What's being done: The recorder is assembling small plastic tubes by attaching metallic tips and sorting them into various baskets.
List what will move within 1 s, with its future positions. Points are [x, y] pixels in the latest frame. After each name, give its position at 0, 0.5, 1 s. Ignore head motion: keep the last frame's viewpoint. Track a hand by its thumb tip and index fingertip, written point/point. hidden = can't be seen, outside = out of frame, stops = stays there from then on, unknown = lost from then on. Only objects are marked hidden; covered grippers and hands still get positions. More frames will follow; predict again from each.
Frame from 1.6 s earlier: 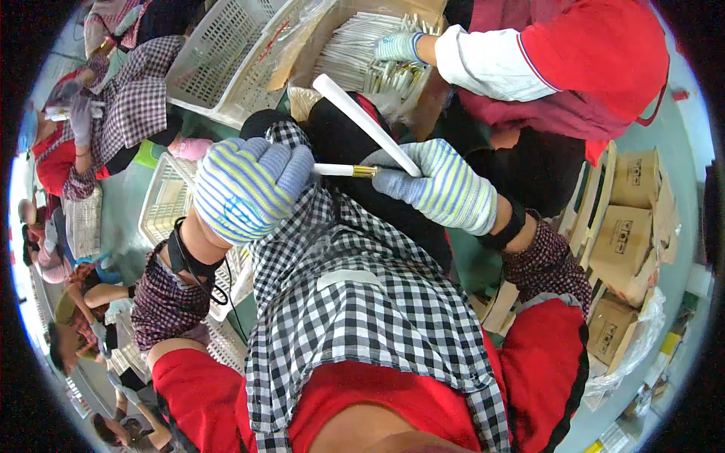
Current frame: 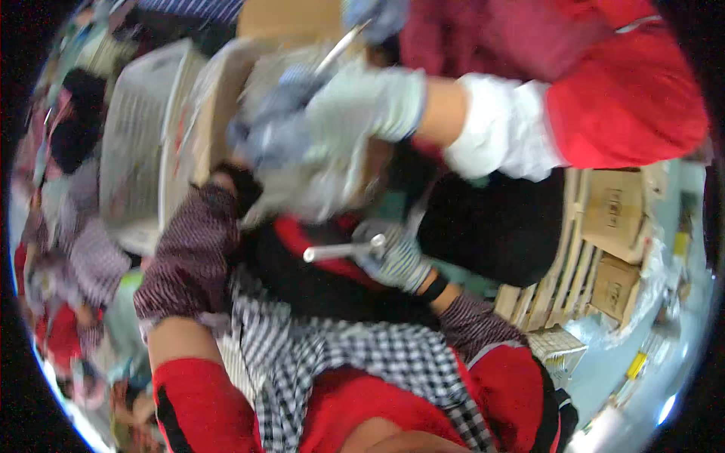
white plastic tube: [377, 241] [243, 288] [275, 179]
white tube with gold tip: [338, 251] [204, 285] [234, 163]
white tube with gold tip: hidden [220, 221] [179, 225]
left hand: [146, 196]/[150, 190] [226, 213]/[236, 212] [152, 244]/[148, 217]
right hand: [351, 258]/[357, 244] [262, 254]/[242, 238] [272, 242]/[271, 221]

